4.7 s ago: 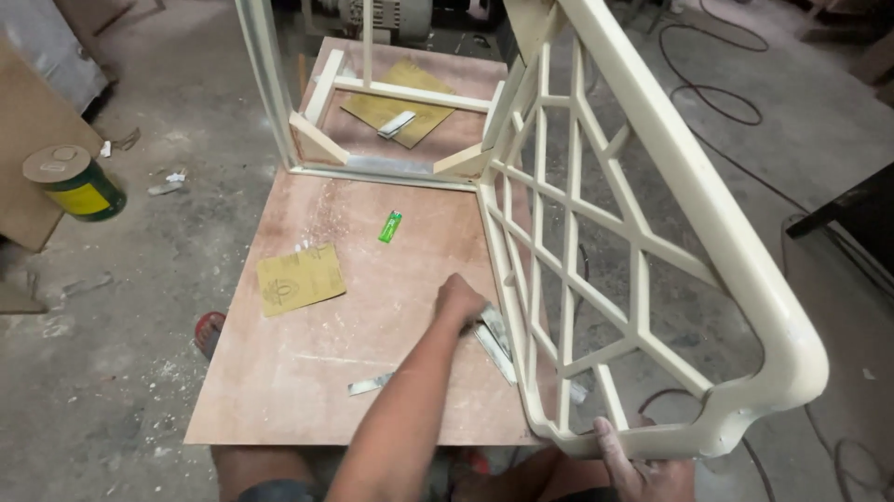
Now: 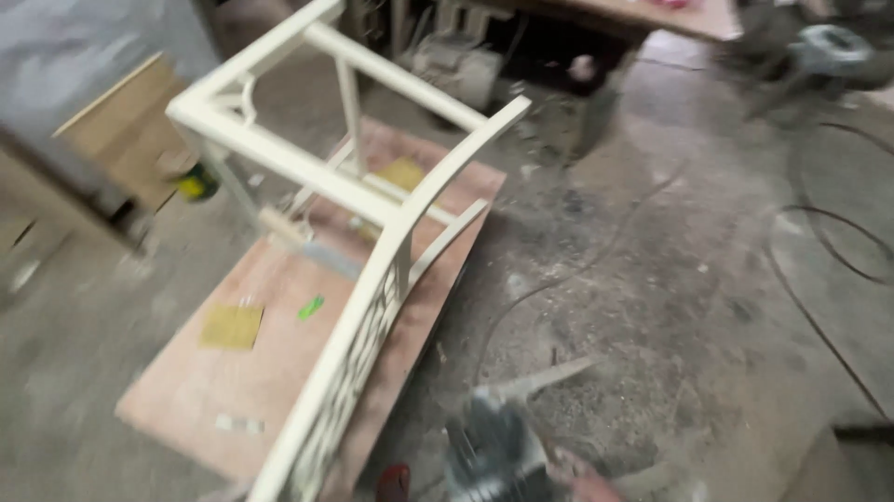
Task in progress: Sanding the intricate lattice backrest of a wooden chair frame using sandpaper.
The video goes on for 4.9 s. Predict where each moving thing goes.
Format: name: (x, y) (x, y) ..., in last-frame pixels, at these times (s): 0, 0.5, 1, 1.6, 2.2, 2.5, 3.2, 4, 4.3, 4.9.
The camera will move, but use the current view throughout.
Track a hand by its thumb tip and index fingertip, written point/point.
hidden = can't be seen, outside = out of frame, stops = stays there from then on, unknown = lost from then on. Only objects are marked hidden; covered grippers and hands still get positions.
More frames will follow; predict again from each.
folded gray sandpaper: hidden hidden hidden (349, 333) (354, 331) (332, 360) (253, 469) (254, 446) (253, 427) (335, 313)
left hand: (217, 458)/(210, 426) outside outside (293, 493)/(274, 458) (296, 486)/(278, 455) (299, 483)/(277, 447) outside outside outside (325, 467)/(271, 434)

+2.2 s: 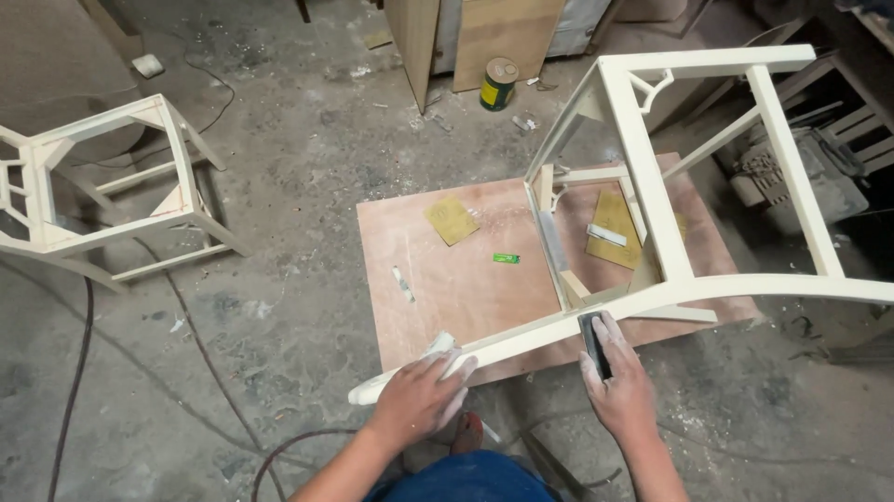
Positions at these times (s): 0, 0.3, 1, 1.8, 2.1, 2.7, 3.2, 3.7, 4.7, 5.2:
folded gray sandpaper: (594, 343) (567, 348) (462, 359) (469, 343) (482, 333) (598, 319) (496, 344) (472, 352) (459, 365) (511, 343)
left hand: (463, 392)/(471, 362) (465, 392)/(477, 358) (414, 396)/(409, 371) (415, 396)/(409, 371) (412, 399)/(408, 372) (488, 402)/(485, 348) (425, 383)/(398, 361) (426, 388)/(401, 367) stops
right hand: (583, 357)/(592, 319) (557, 360)/(568, 321) (461, 409)/(463, 344) (488, 391)/(467, 334) (485, 392)/(479, 321) (602, 325)/(605, 332) (526, 351)/(496, 345) (508, 368)/(469, 359) (517, 365)/(472, 372) (564, 352)/(521, 357)

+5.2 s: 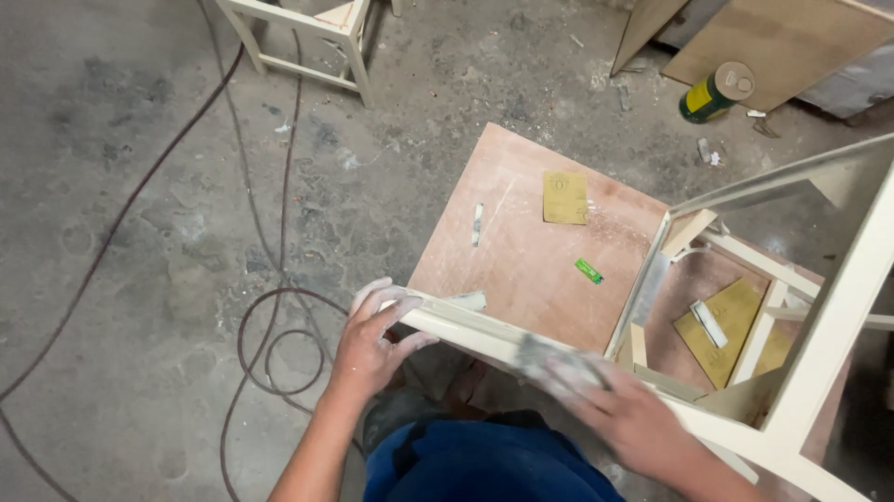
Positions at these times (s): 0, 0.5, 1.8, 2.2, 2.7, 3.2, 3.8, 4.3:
folded gray sandpaper: (542, 360) (496, 343) (717, 432) (634, 393) (683, 421) (479, 327) (476, 330) (411, 309)
left hand: (434, 340)/(420, 306) (435, 338)/(424, 308) (463, 384)/(483, 337) (413, 353)/(423, 310) (413, 333)/(421, 306) (412, 332)/(421, 305) (413, 333)/(416, 301) (404, 327)/(405, 301)
right hand: (589, 409)/(542, 381) (500, 396)/(478, 344) (730, 485)/(735, 407) (637, 456)/(623, 367) (674, 447)/(688, 431) (493, 350)/(482, 317) (476, 365)/(465, 324) (417, 355)/(405, 314)

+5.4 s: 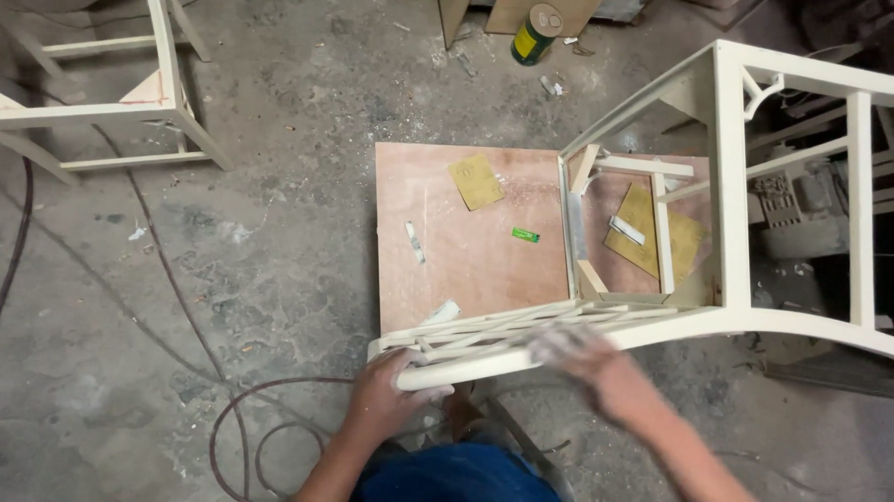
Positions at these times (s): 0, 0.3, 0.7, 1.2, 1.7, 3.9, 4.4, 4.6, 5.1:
folded gray sandpaper: (556, 346) (421, 375) (407, 377) (428, 375) (451, 369) (649, 340) (864, 346) (827, 334) (586, 347)
left hand: (451, 393)/(427, 366) (430, 382)/(424, 361) (417, 381)/(418, 341) (416, 377)/(426, 349) (409, 380)/(423, 348) unknown
right hand: (581, 372)/(518, 363) (463, 399)/(416, 391) (439, 414)/(398, 400) (446, 413)/(422, 397) (481, 401)/(441, 383) (599, 338)/(655, 326) (850, 331)/(869, 337) (791, 329)/(826, 325) (536, 352)/(579, 337)

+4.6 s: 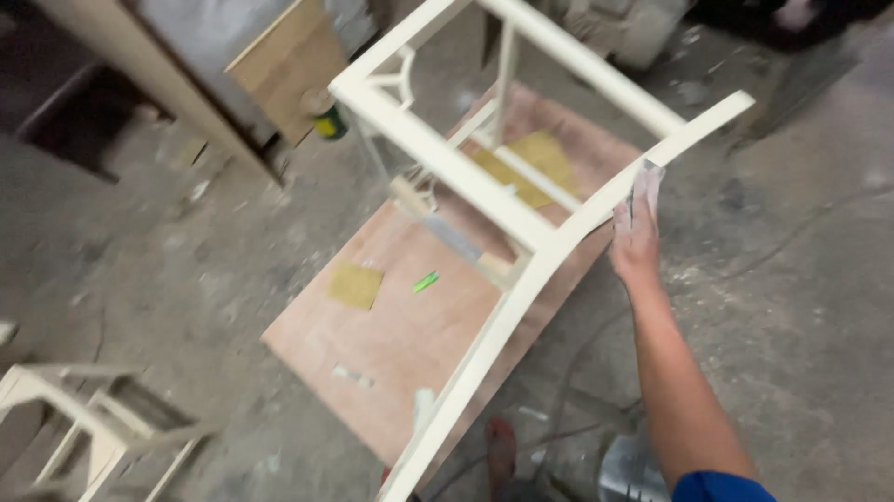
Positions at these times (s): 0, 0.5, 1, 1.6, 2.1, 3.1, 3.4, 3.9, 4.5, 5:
folded gray sandpaper: (647, 181) (437, 432) outside outside outside outside outside outside outside outside
right hand: (619, 205)/(641, 173) (402, 480)/(428, 427) outside outside outside outside outside outside outside outside

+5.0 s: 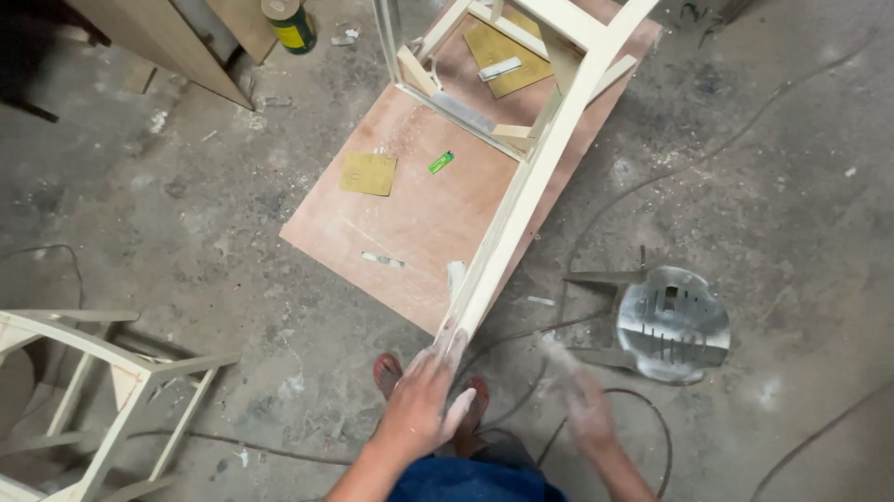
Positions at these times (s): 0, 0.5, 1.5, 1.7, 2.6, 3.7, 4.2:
folded gray sandpaper: (556, 354) (424, 357) (432, 332) (419, 361) (428, 335) (427, 334) (424, 360)
left hand: (474, 391)/(462, 333) (406, 376)/(420, 321) (440, 363)/(453, 321) (429, 388)/(441, 349) (434, 369)/(449, 330) (422, 372)/(448, 337) (423, 397)/(443, 364)
right hand: (561, 385)/(560, 362) (441, 377)/(441, 378) (489, 163)/(499, 157) (492, 164)/(501, 160) (485, 170)/(504, 163) (485, 168)/(500, 162) (484, 162)/(498, 159)

